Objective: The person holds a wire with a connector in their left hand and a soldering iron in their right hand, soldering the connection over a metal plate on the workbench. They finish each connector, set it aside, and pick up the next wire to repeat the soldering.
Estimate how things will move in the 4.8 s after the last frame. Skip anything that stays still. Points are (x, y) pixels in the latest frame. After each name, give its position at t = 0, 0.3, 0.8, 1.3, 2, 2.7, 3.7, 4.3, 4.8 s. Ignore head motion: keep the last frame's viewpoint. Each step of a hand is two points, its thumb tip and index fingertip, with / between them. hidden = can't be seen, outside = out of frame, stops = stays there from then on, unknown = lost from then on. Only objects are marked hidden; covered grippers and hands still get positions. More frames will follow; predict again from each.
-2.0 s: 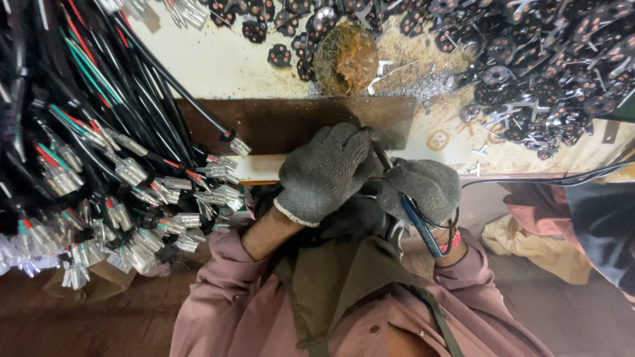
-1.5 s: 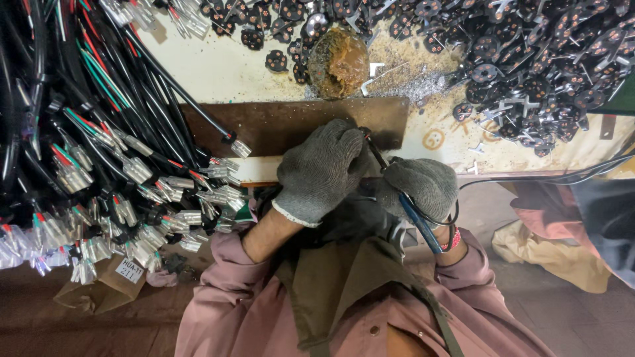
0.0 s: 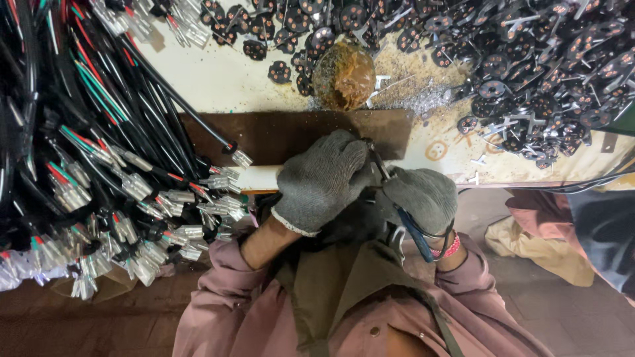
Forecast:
blue-handled soldering iron: (401, 210) (403, 209) (494, 236) (439, 144) (458, 188) (411, 187) (443, 168) (409, 190) (422, 190)
black cable with coloured wires: hidden hidden hidden hidden (332, 151) (328, 165) hidden hidden hidden
black cable with coloured wires: (181, 101) (181, 101) (181, 101) (181, 101) (181, 101) (181, 101) (137, 44) (336, 179) (361, 184)
round black connector disc: (367, 145) (367, 146) (353, 142) (343, 139) (342, 139) (360, 148) hidden hidden hidden
left hand: (371, 173)/(364, 151) (368, 166)/(360, 155) (353, 161)/(352, 147) (344, 150)/(343, 141) (339, 144)/(331, 152) (325, 182)/(317, 160) (232, 139)/(213, 113) (350, 202)/(351, 187) (347, 190)/(349, 174)
right hand: (383, 201)/(388, 187) (384, 205)/(393, 187) (428, 183)/(452, 172) (405, 73)/(417, 47) (428, 158)/(430, 141) (381, 156)/(406, 149) (419, 141)/(442, 143) (390, 175)/(397, 158) (397, 179)/(408, 158)

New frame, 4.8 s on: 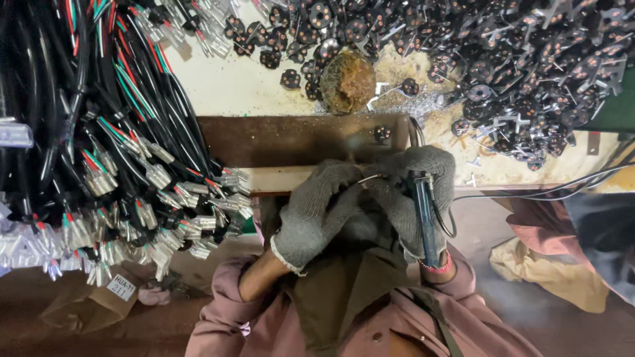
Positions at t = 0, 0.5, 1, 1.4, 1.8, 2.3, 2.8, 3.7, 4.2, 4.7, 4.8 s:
blue-handled soldering iron: (423, 193) (424, 212) (419, 229) (419, 217) (423, 221) (409, 217) (434, 192) (401, 183) (410, 210) (403, 210) (403, 211)
black cable with coloured wires: (365, 179) (360, 178) (363, 188) (357, 186) (368, 176) (361, 186) (375, 183) (345, 147) (354, 144) (353, 138) (354, 136)
round black connector disc: (382, 134) (382, 134) (382, 134) (382, 134) (382, 134) (382, 134) (382, 134) (362, 144) stops
left hand: (352, 193)/(353, 177) (350, 191)/(350, 173) (351, 206)/(357, 184) (338, 212)/(353, 190) (356, 194)/(358, 175) (352, 193)/(353, 182) (365, 191)/(368, 184) (346, 156)/(340, 150) (355, 165)/(350, 159) (359, 166)/(349, 161) (360, 161)/(347, 162)
right hand: (398, 182)/(407, 164) (393, 192)/(406, 173) (386, 195)/(403, 174) (381, 194)/(401, 173) (380, 195)/(404, 174) (373, 196)/(397, 170) (379, 179)/(403, 166) (366, 155)/(373, 136) (392, 190)/(394, 186) (386, 195)/(390, 188) (385, 195)/(389, 188)

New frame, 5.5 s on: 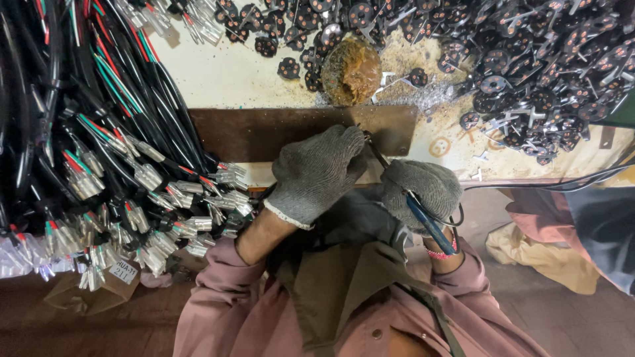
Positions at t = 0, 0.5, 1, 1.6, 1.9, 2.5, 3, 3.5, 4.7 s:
blue-handled soldering iron: (410, 198) (413, 201) (406, 200) (408, 199) (405, 200) (475, 220) (440, 180) (432, 190) (418, 205)
black cable with coloured wires: (358, 132) (361, 133) (360, 135) (360, 137) (362, 140) (346, 147) (362, 147) (361, 143) (362, 165)
round black connector disc: (365, 137) (369, 139) (366, 139) (365, 139) (368, 143) (352, 142) (368, 144) (367, 140) (360, 146)
left hand: (361, 156)/(358, 146) (363, 159)/(357, 147) (366, 164)/(357, 149) (361, 155)/(358, 143) (368, 164)/(359, 142) (352, 154)/(345, 149) (363, 155)/(358, 148) (364, 153)/(356, 146) (355, 187)/(362, 162)
right hand: (387, 188)/(396, 174) (388, 189)/(398, 175) (382, 188)/(392, 177) (385, 187)/(394, 175) (386, 187)/(393, 175) (425, 174)/(437, 165) (392, 159)/(401, 152) (377, 166)/(402, 139) (389, 177)/(389, 163)

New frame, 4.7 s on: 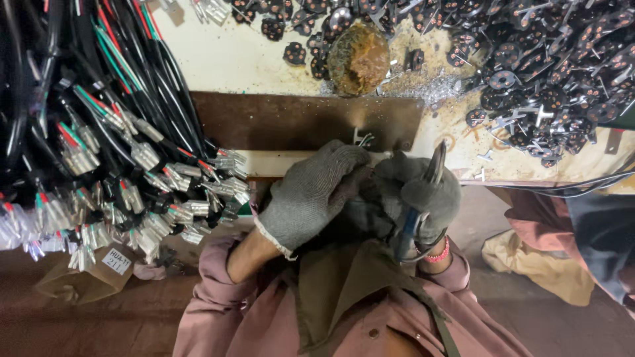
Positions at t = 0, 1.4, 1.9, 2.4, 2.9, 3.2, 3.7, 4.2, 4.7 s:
blue-handled soldering iron: (419, 203) (423, 175) (437, 183) (451, 168) (403, 176) (408, 178) (410, 174) (414, 170) (416, 196)
black cable with coloured wires: (365, 159) (367, 155) (374, 149) (343, 59) (358, 149) (370, 149) (369, 132) stops
round black connector disc: (363, 140) (362, 129) (360, 129) (320, 35) (358, 127) (376, 129) stops
left hand: (356, 181)/(365, 156) (361, 158)/(359, 150) (361, 158)/(360, 146) (334, 65)/(333, 65) (361, 151)/(356, 144) (359, 148)/(364, 137) (368, 141)/(363, 133) stops
right hand: (391, 173)/(391, 160) (392, 158)/(412, 138) (401, 150)/(425, 147) (412, 147)/(451, 138) (376, 152)/(398, 131) (377, 149)/(401, 129) (379, 148)/(394, 134) (376, 145)/(384, 121) (395, 177)/(400, 170)

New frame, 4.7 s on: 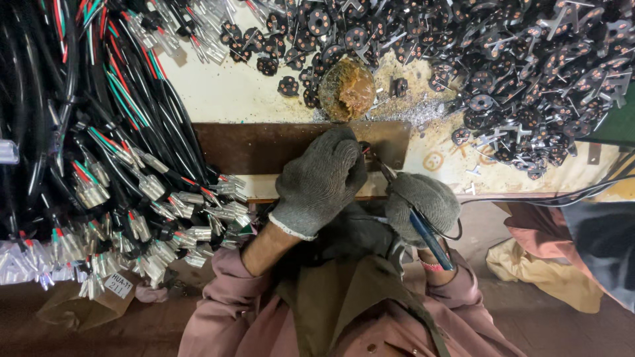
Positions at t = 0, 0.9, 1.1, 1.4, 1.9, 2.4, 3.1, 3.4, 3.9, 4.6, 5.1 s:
blue-handled soldering iron: (412, 211) (405, 211) (408, 211) (412, 213) (411, 209) (406, 211) (478, 213) (435, 157) (458, 206) (474, 209) (442, 195)
black cable with coloured wires: (362, 152) (361, 149) (362, 149) (362, 151) (364, 152) (363, 152) (327, 155) (331, 154) (332, 152) (332, 151) (370, 161)
round black connector disc: (366, 148) (364, 146) (366, 146) (366, 148) (368, 149) (367, 150) (332, 152) (335, 150) (336, 149) (335, 147) (374, 158)
left hand: (359, 161)/(354, 151) (364, 165)/(359, 153) (364, 166)/(359, 153) (363, 173)/(359, 157) (365, 179)/(360, 159) (366, 180)/(360, 157) (337, 165)/(332, 156) (332, 161)/(329, 154) (331, 161)/(324, 160) (330, 159)/(323, 159) (368, 174)/(366, 164)
right hand: (391, 193)/(394, 186) (377, 202)/(390, 183) (379, 202)/(391, 183) (380, 202)/(392, 185) (381, 199)/(392, 185) (383, 200)/(391, 186) (429, 197)/(438, 189) (407, 119)/(428, 110) (419, 161)/(458, 157) (446, 175)/(451, 162) (414, 169)/(430, 162)

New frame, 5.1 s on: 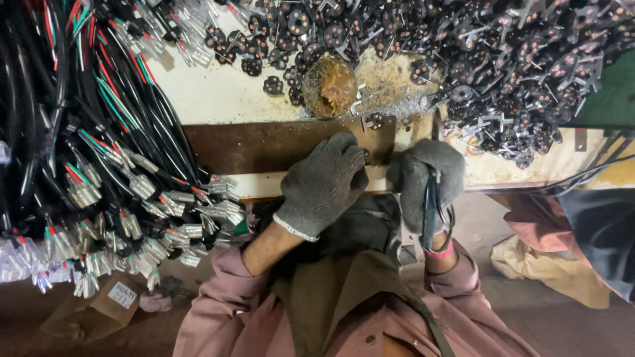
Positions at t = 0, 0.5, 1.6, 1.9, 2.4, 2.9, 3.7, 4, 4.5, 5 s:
blue-handled soldering iron: (433, 188) (417, 184) (435, 161) (434, 159) (432, 164) (430, 206) (406, 199) (410, 191) (408, 195) (421, 194)
black cable with coloured wires: (360, 159) (333, 170) hidden hidden hidden hidden hidden hidden hidden hidden
black cable with coloured wires: hidden hidden (158, 90) (161, 92) (210, 105) (164, 154) (352, 172) (355, 176) (351, 181) (358, 183)
left hand: (358, 171)/(357, 162) (330, 188)/(321, 165) (204, 138)/(183, 116) (196, 139)/(168, 110) (214, 128)/(195, 103) (301, 174)/(310, 149) (337, 185)/(337, 179) (340, 187)/(340, 175) (339, 192)/(338, 179) (349, 196)/(349, 186)
right hand: (404, 165)/(419, 157) (387, 159)/(406, 150) (411, 142)/(429, 134) (410, 136)/(432, 134) (406, 142)/(428, 135) (395, 169)/(410, 160) (376, 182)/(376, 175) (360, 180)/(372, 168) (352, 187)/(361, 173) (366, 185)/(378, 172)

